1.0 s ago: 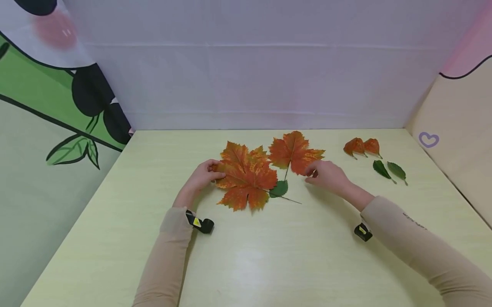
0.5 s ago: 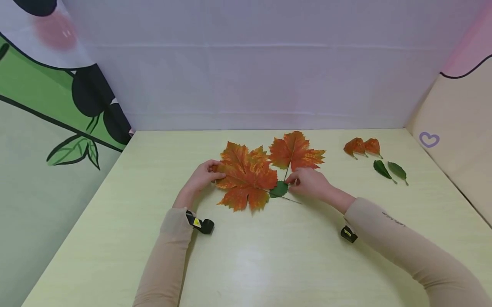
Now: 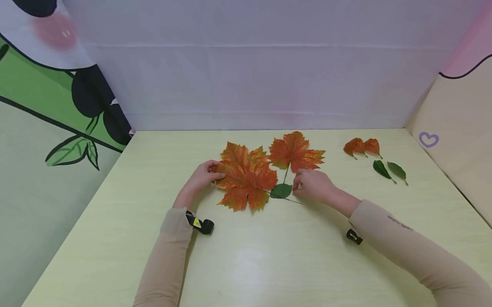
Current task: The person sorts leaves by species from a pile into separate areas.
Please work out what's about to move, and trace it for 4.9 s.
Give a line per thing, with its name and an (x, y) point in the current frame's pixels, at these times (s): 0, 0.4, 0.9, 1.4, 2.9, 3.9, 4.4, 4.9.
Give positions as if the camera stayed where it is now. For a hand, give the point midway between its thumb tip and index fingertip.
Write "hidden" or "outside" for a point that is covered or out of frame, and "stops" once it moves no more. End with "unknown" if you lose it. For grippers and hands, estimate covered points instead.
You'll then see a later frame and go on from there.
round green leaf: (281, 191) (281, 191) (283, 194) (300, 189) (367, 172) (380, 189) (372, 181) (359, 170)
left hand: (218, 170) (218, 170) (218, 170) (217, 170) (217, 169) (216, 170) (215, 168) (211, 162)
right hand: (286, 193) (281, 190) (286, 193) (303, 188) (358, 162) (376, 190) (364, 181) (349, 170)

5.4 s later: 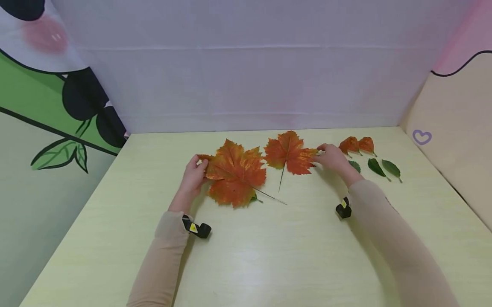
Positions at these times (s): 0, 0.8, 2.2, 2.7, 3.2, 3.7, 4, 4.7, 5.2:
large orange maple leaf: (234, 177) (238, 178) (199, 151) (181, 152) (176, 155) (176, 156) (177, 157) (173, 161) (173, 161)
orange maple leaf with curved stem: (252, 156) (252, 156) (252, 156) (252, 156) (252, 156) (252, 156) (252, 156) (252, 156) (240, 170)
left hand: (202, 158) (213, 162) (178, 134) (167, 134) (159, 135) (156, 137) (154, 137) (183, 142) (213, 171)

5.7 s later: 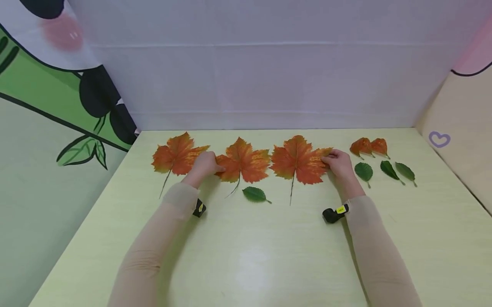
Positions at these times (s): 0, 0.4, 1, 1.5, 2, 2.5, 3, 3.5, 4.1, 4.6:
orange maple leaf with curved stem: (243, 161) (243, 161) (243, 161) (235, 157) stops
red-orange maple leaf with straight stem: (298, 159) (296, 159) (296, 159) (291, 155) (287, 153) stops
oval green leaf: (254, 194) (254, 194) (254, 194) (254, 194) (254, 194) (254, 194) (254, 194) (256, 194) (275, 180) (331, 166)
left hand: (215, 169) (213, 162) (220, 161) (210, 154) (210, 155) (208, 154) (205, 152) stops
right hand: (316, 154) (314, 154) (313, 153) (308, 147) (305, 144) (295, 146) (258, 183) (252, 193) (273, 180) (324, 166)

